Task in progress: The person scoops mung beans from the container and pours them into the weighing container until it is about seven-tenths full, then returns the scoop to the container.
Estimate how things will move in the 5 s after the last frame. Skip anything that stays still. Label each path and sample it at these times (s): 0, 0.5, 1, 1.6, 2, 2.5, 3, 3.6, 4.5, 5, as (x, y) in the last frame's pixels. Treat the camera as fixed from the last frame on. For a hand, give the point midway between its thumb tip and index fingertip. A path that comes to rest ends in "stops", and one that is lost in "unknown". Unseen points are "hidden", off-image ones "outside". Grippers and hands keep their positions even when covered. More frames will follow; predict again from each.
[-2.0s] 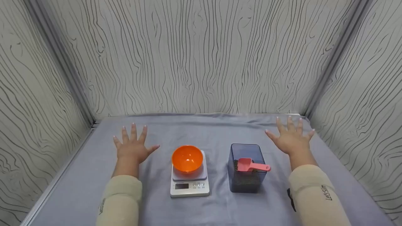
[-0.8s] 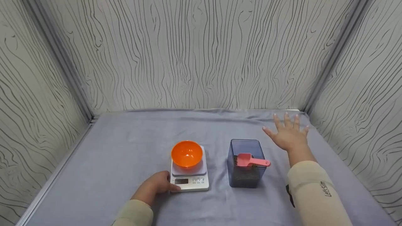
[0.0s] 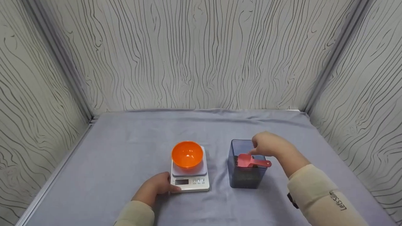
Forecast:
pink plastic scoop: (249, 161) (249, 161) (247, 158) (250, 160) (246, 162) (243, 162) (246, 160) (251, 159) (257, 155) (257, 154)
right hand: (258, 157) (262, 167) (261, 158) (262, 157) (256, 163) (254, 165) (259, 163) (264, 163) (271, 163) (270, 161)

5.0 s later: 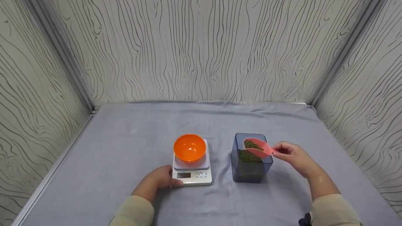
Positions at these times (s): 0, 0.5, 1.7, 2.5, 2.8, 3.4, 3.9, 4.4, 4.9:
pink plastic scoop: (262, 149) (256, 138) (208, 140) (204, 139) (206, 138) (226, 134) (251, 134) (258, 144) (257, 153)
right hand: (275, 157) (269, 147) (222, 146) (220, 141) (221, 142) (241, 141) (267, 141) (274, 148) (273, 155)

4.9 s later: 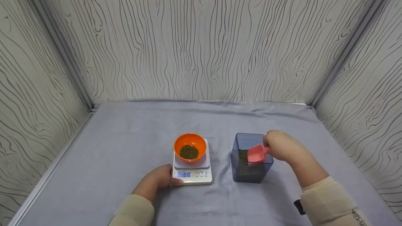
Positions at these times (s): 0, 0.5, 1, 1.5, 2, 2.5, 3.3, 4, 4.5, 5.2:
pink plastic scoop: (258, 153) (254, 155) (249, 155) (249, 152) (252, 151) (258, 150) (263, 142) (260, 137) (239, 132) (212, 140)
right hand: (273, 155) (267, 156) (260, 158) (260, 155) (264, 155) (273, 155) (279, 152) (275, 147) (254, 141) (227, 148)

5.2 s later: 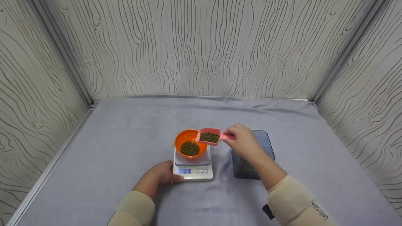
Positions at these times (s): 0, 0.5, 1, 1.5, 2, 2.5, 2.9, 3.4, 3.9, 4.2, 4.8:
pink plastic scoop: (213, 136) (208, 136) (207, 137) (208, 135) (225, 125) (251, 131) (265, 142) (263, 151) (258, 154) (256, 153) (253, 152)
right hand: (228, 144) (221, 142) (223, 140) (224, 140) (240, 133) (268, 138) (282, 147) (277, 150) (268, 154) (267, 153) (263, 155)

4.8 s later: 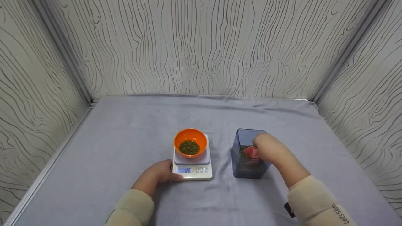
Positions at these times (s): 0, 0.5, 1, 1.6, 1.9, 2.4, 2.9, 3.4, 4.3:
pink plastic scoop: (252, 152) (250, 151) (254, 149) (259, 148) (261, 146) (264, 143) (263, 142) (256, 134) (212, 135)
right hand: (263, 155) (261, 155) (266, 155) (273, 154) (277, 153) (279, 152) (277, 152) (271, 144) (227, 141)

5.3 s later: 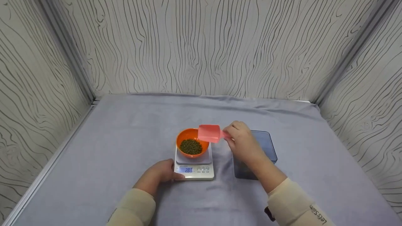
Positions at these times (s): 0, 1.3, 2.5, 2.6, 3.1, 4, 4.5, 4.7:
pink plastic scoop: (212, 133) (259, 129) (252, 151) (250, 152) (251, 151) (257, 146) (261, 145) (264, 144)
right hand: (228, 140) (275, 139) (263, 155) (262, 156) (262, 155) (271, 153) (276, 152) (279, 152)

